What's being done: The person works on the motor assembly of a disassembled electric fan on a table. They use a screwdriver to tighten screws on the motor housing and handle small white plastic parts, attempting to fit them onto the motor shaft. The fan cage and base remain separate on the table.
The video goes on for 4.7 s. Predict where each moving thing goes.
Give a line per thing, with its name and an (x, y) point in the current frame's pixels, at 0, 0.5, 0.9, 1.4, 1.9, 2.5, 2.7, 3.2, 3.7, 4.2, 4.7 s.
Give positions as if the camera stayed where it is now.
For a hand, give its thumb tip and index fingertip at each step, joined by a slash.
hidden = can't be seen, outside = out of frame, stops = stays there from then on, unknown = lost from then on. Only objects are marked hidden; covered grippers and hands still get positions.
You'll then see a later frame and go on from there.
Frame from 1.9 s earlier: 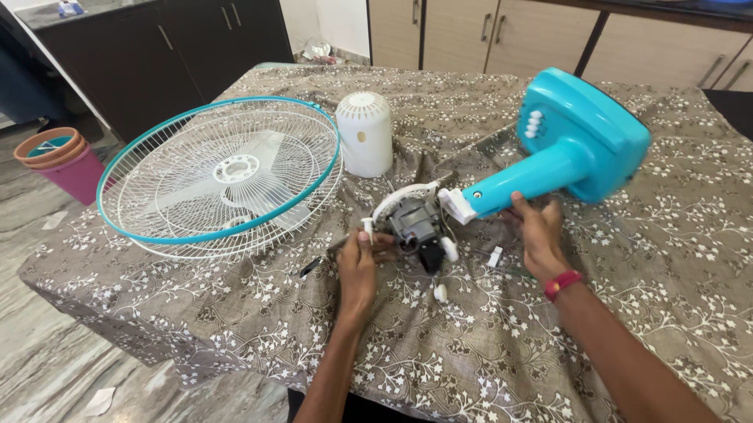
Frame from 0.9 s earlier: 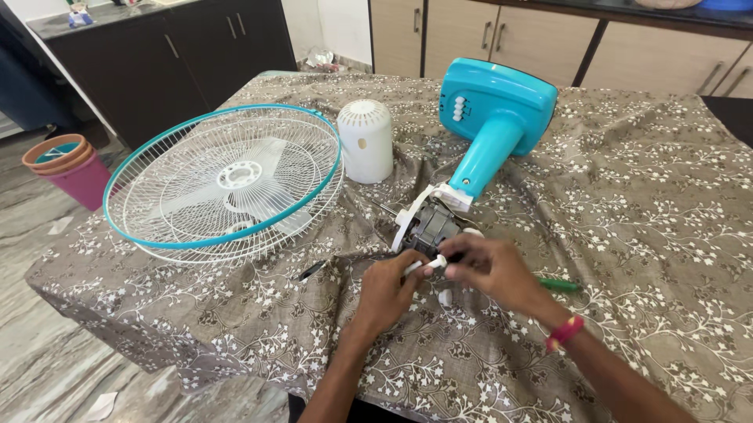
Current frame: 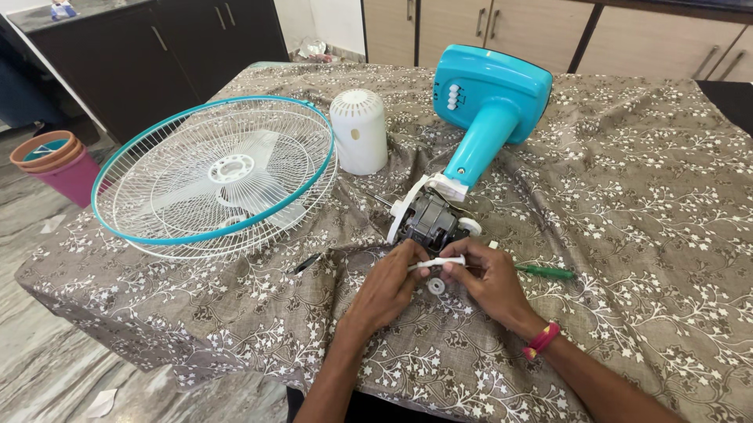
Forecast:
left hand: (428, 268)/(422, 262) (426, 268)/(435, 262) (429, 271)/(437, 262) (425, 269)/(429, 264) (426, 267)/(426, 256) (426, 268)/(432, 262) (426, 267)/(429, 258) (427, 266)/(424, 259) (426, 262)/(421, 263) (427, 263)/(419, 264) (425, 265)/(428, 257)
right hand: (447, 268)/(445, 256) (446, 264)/(448, 261) (446, 259)/(448, 264) (445, 264)/(448, 272) (441, 274)/(444, 263) (444, 263)/(442, 266) (443, 266)/(445, 263) (446, 269)/(446, 260) (443, 274)/(444, 252) (447, 269)/(446, 261) (447, 262)/(442, 260)

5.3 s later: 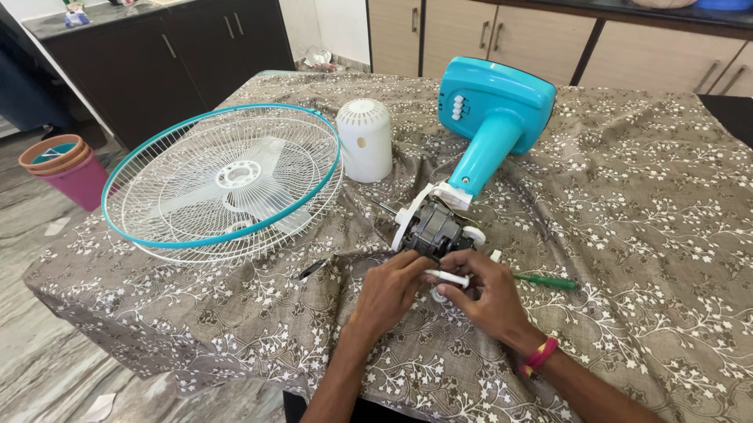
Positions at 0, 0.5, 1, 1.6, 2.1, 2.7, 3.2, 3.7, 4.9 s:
right hand: (443, 289)/(447, 270) (448, 284)/(445, 273) (451, 272)/(441, 272) (444, 281)/(446, 268) (448, 284)/(446, 275) (442, 283)/(443, 267) (442, 287)/(446, 272) (450, 274)/(440, 277) (443, 280)/(446, 276)

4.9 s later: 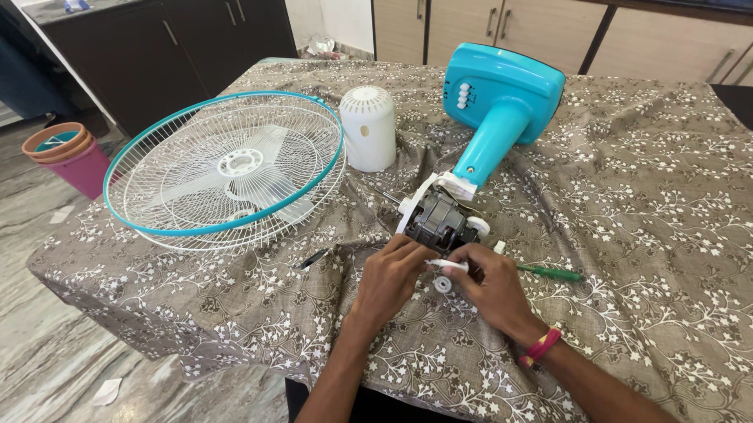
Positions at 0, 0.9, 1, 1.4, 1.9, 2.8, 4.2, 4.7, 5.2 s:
left hand: (429, 266)/(433, 257) (431, 267)/(433, 256) (428, 264)/(432, 255) (428, 264)/(433, 255) (430, 264)/(433, 253) (434, 263)/(433, 254) (436, 263)/(422, 265) stops
right hand: (446, 270)/(449, 266) (449, 266)/(447, 258) (444, 275)/(448, 257) (440, 275)/(446, 252) (445, 270)/(447, 265) (450, 263)/(447, 268) (462, 260)/(452, 266) (455, 263)/(452, 256) (455, 261)/(448, 262)

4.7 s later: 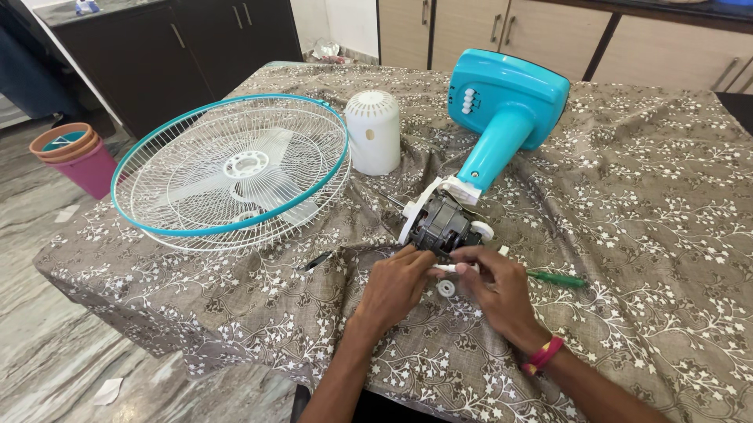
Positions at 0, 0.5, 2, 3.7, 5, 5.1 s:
white plastic oscillation pin: (449, 268) (451, 269) (514, 294) (504, 305) (467, 286) (470, 288)
left hand: (441, 269)/(427, 270) (441, 270)/(424, 271) (509, 300)/(498, 294) (491, 303)/(491, 289) (456, 281)/(436, 291) (456, 282)/(437, 299)
right hand: (459, 267)/(456, 260) (458, 265)/(452, 266) (518, 285)/(505, 278) (647, 226)/(662, 217) (467, 290)/(462, 277) (465, 293)/(460, 277)

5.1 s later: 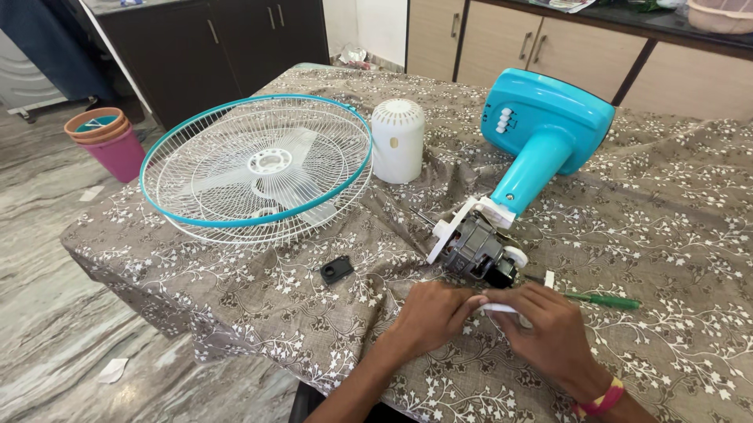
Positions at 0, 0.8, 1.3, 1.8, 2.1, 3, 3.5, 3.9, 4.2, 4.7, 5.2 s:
white plastic oscillation pin: (498, 308) (521, 284) (514, 289) (504, 294) (511, 293) (512, 306) (518, 292) (505, 300) (502, 298) (496, 306) (504, 308)
black plastic gearbox cover: (337, 269) (344, 268) (382, 258) (454, 268) (460, 267) (488, 286) (489, 295) hidden hidden hidden hidden
left hand: (483, 300)/(461, 316) (349, 271)/(329, 264) (388, 252)/(384, 258) (451, 269)/(447, 265) (469, 282)/(455, 254) (490, 311)/(478, 271) (495, 309)/(485, 283) (493, 305)/(481, 296) (485, 300)/(474, 301) (487, 308)/(480, 300) (472, 310)/(477, 304)
right hand: (492, 313)/(488, 295) (526, 290)/(521, 275) (521, 290)/(516, 284) (512, 304)/(513, 292) (519, 300)/(522, 288) (510, 312)/(519, 298) (518, 299)/(521, 286) (509, 297)/(501, 305) (504, 308)/(503, 299) (503, 310)/(501, 300) (498, 316)/(499, 299)

